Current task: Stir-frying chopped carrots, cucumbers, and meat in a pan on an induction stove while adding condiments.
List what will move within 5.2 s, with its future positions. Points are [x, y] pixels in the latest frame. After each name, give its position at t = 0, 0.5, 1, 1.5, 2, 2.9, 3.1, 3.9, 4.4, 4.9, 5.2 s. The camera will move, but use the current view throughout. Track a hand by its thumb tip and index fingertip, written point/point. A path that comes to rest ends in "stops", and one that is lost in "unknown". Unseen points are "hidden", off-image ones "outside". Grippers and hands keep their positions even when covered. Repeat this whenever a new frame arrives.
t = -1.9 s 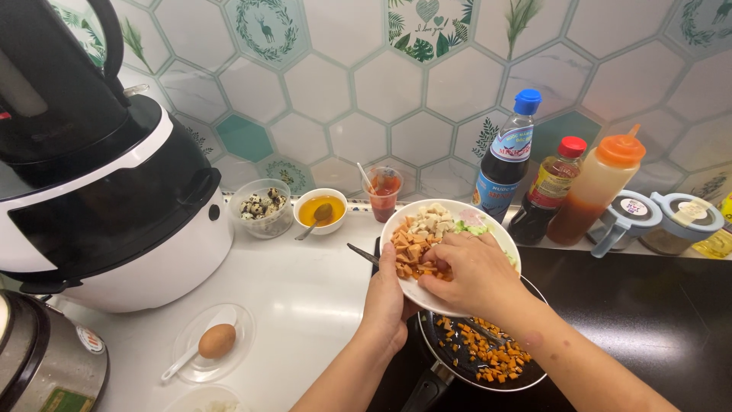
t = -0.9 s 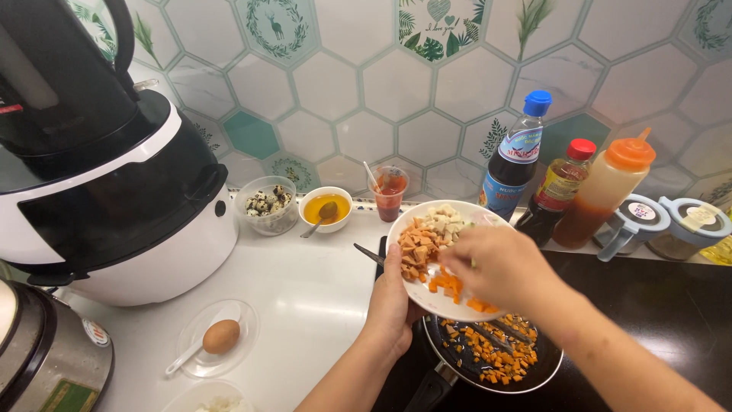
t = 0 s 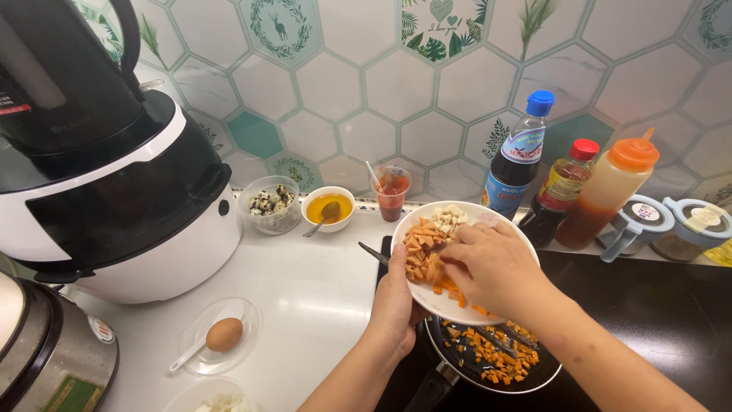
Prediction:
white plate of chopped ingredients: [463, 262] [464, 264] [459, 256] [435, 250] [443, 256] [445, 259] [445, 259] [444, 252] [447, 246] stops
diced carrots: [453, 290] [464, 296] [459, 283] [501, 325] [503, 342] stops
pale diced meat: [448, 219] [453, 222] [446, 221] [424, 218] [435, 220] [440, 223] [438, 223] [434, 218] [435, 213] stops
left hand: [396, 248]/[432, 257] [399, 249]/[433, 259] [395, 244]/[431, 251] [377, 239]/[407, 245] [384, 240]/[415, 248] [387, 242]/[418, 253] [385, 242]/[416, 253] [383, 238]/[414, 247] [388, 235]/[417, 241] stops
right hand: [450, 268]/[444, 257] [469, 265]/[448, 251] [448, 292]/[448, 278] [486, 284]/[481, 276] [456, 279]/[450, 268] [450, 271]/[467, 210] [452, 272]/[468, 212] [518, 268]/[494, 269] [480, 281]/[457, 270] [461, 261]/[446, 249] [465, 281]/[463, 268]

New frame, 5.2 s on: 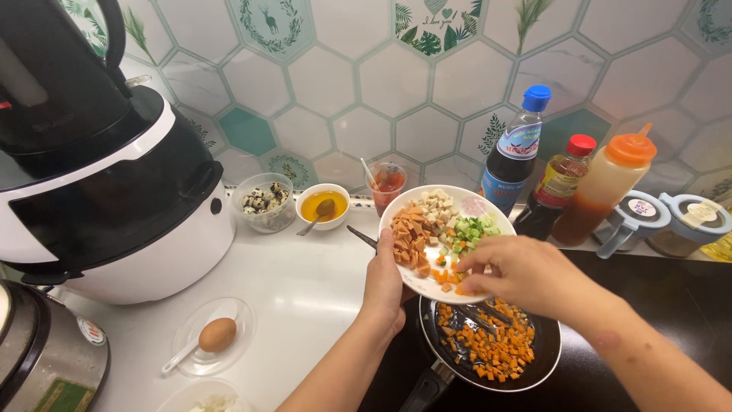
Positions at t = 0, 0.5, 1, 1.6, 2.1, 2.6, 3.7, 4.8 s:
white plate of chopped ingredients: [446, 244] [448, 248] [450, 243] [431, 238] [438, 239] [438, 241] [465, 250] [456, 245]
pale diced meat: [436, 209] [441, 213] [436, 210] [421, 206] [431, 205] [430, 209] [457, 213] [447, 210]
left hand: [385, 232]/[415, 239] [387, 235]/[418, 243] [387, 231]/[418, 238] [373, 227]/[402, 232] [379, 222]/[406, 233] [378, 225]/[405, 236] [396, 233]/[429, 245] [389, 230]/[420, 237]
right hand: [460, 280]/[459, 266] [472, 263]/[467, 249] [470, 292]/[441, 277] [525, 268]/[487, 260] [505, 276]/[464, 264] [522, 280]/[491, 278] [444, 283]/[430, 277] [453, 285]/[452, 277]

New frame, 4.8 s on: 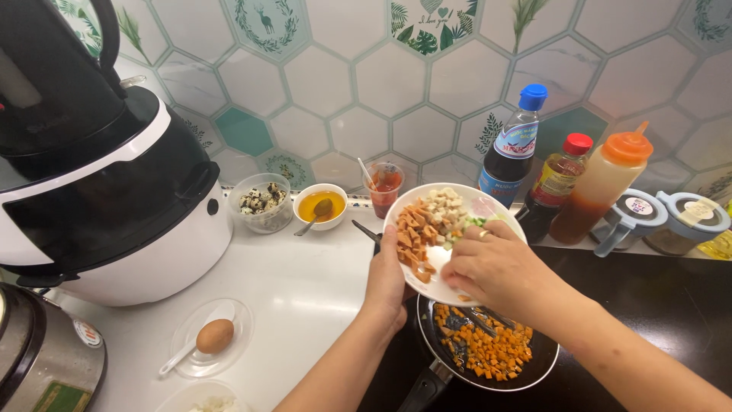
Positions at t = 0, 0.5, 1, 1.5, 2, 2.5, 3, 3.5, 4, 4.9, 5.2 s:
white plate of chopped ingredients: [454, 244] [433, 238] [428, 235] [442, 236] [330, 268] [326, 296] stops
pair of dark chopsticks: [460, 309] [460, 309] [460, 309] [356, 236] [568, 303] [495, 305] [524, 307] [550, 363] [562, 369] [560, 313] [545, 362]
pale diced meat: [445, 209] [424, 207] [419, 204] [429, 204] [321, 247] [315, 274] stops
left hand: [388, 229]/[418, 236] [376, 225]/[403, 233] [367, 224]/[396, 233] [374, 231]/[402, 233] [281, 274]/[299, 272] [278, 304]/[290, 309] [285, 301]/[288, 312] [393, 333]/[379, 306] [401, 397]/[392, 365] [399, 393]/[394, 370] [401, 394]/[395, 372]
right hand: [451, 284]/[450, 276] [494, 274]/[473, 268] [520, 271]/[505, 270] [476, 299]/[461, 303] [616, 303]/[604, 293] [518, 274]/[523, 276] [513, 279]/[508, 276] [529, 316]/[530, 318] [539, 326]/[533, 337] [540, 294]/[537, 287] [544, 327]/[531, 324]

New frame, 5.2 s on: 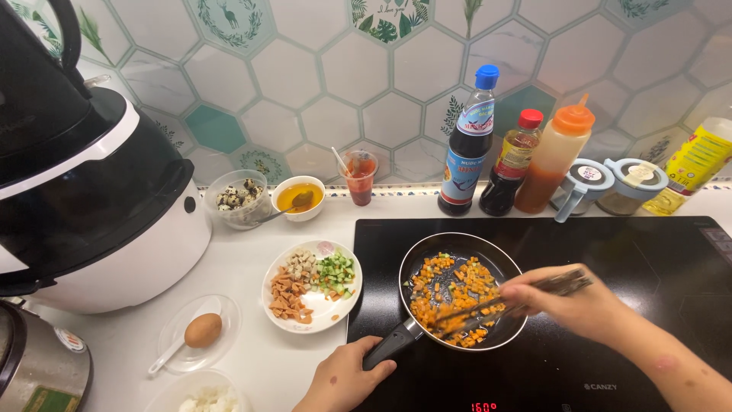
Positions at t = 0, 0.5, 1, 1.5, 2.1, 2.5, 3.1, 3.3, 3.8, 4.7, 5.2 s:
pair of dark chopsticks: [509, 302] [516, 313] [501, 281] [544, 283] [551, 272] [513, 293] [521, 284] [552, 268] [569, 285] [515, 304] [502, 287]
left hand: [391, 366]/[384, 348] [389, 364]/[383, 346] [388, 364]/[382, 349] [425, 377]/[418, 368] outside outside [393, 369]/[372, 362] stops
right hand: [516, 288]/[504, 287] [512, 299]/[502, 306] [500, 275]/[489, 272] [547, 272]/[541, 273] [550, 266]/[539, 264] [509, 290]/[497, 288] [528, 278]/[523, 279] [549, 266]/[546, 262] [567, 280]/[565, 282] [511, 289]/[500, 294] [497, 282]/[487, 278]

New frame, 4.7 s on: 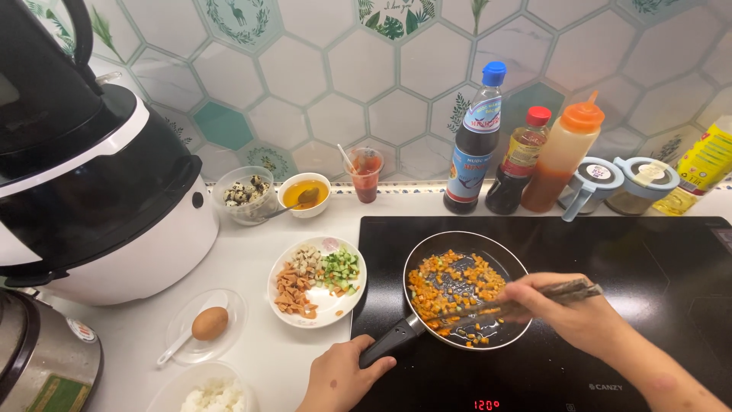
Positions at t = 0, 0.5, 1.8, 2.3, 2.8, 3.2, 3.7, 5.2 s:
white plate of chopped ingredients: [317, 282] [317, 282] [317, 282] [317, 282] [317, 282] [317, 282] [317, 282] [344, 272]
pair of dark chopsticks: [517, 303] [504, 286] [537, 313] [505, 280] [512, 266] [517, 284] [514, 307] [545, 266]
pale diced meat: [307, 261] [307, 261] [307, 261] [307, 261] [307, 261] [307, 261] [307, 261] [341, 242]
left hand: [391, 363]/[375, 357] [390, 364]/[374, 355] [392, 363]/[375, 356] [392, 363]/[376, 356] [391, 363]/[376, 355] [390, 363]/[374, 355] [324, 326]/[317, 339] [317, 311]/[309, 291]
right hand: [513, 288]/[502, 293] [499, 281]/[489, 277] [543, 293]/[532, 303] [506, 273]/[498, 270] [504, 265]/[498, 261] [520, 279]/[509, 282] [518, 295]/[507, 299] [544, 268]/[536, 262]

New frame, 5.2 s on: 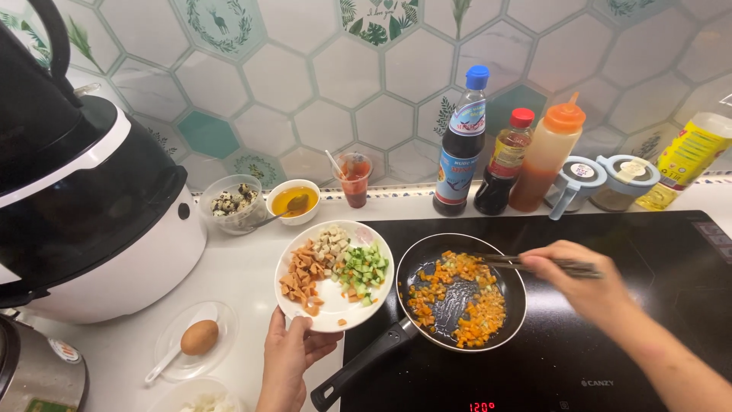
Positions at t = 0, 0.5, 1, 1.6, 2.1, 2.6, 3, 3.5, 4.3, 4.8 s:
white plate of chopped ingredients: [334, 276] [337, 281] [342, 282] [359, 293] [411, 301] [404, 279] [394, 266] [422, 272] stops
pair of dark chopsticks: [532, 264] [530, 270] [526, 317] [531, 273] [425, 236] [478, 259] [515, 265] [423, 233] [428, 242] [419, 250]
pale diced meat: [331, 246] [336, 250] [342, 251] [363, 258] [420, 271] [406, 253] [436, 272] [419, 246] [423, 257] [419, 261]
left hand: [307, 317]/[299, 297] [307, 320]/[300, 301] [310, 321]/[305, 302] [314, 321]/[312, 300] [356, 316]/[360, 286] [352, 301]/[347, 272] [357, 285]/[347, 260] [373, 290]/[372, 261] [364, 293]/[360, 265] [369, 294]/[367, 264]
right hand: [531, 266]/[522, 261] [533, 270]/[523, 268] [536, 303]/[522, 310] [530, 261]/[524, 267] [405, 251]/[410, 234] [398, 277]/[412, 243] [426, 287]/[430, 257] [403, 269]/[403, 222] [418, 271]/[425, 249] [406, 285]/[407, 251]

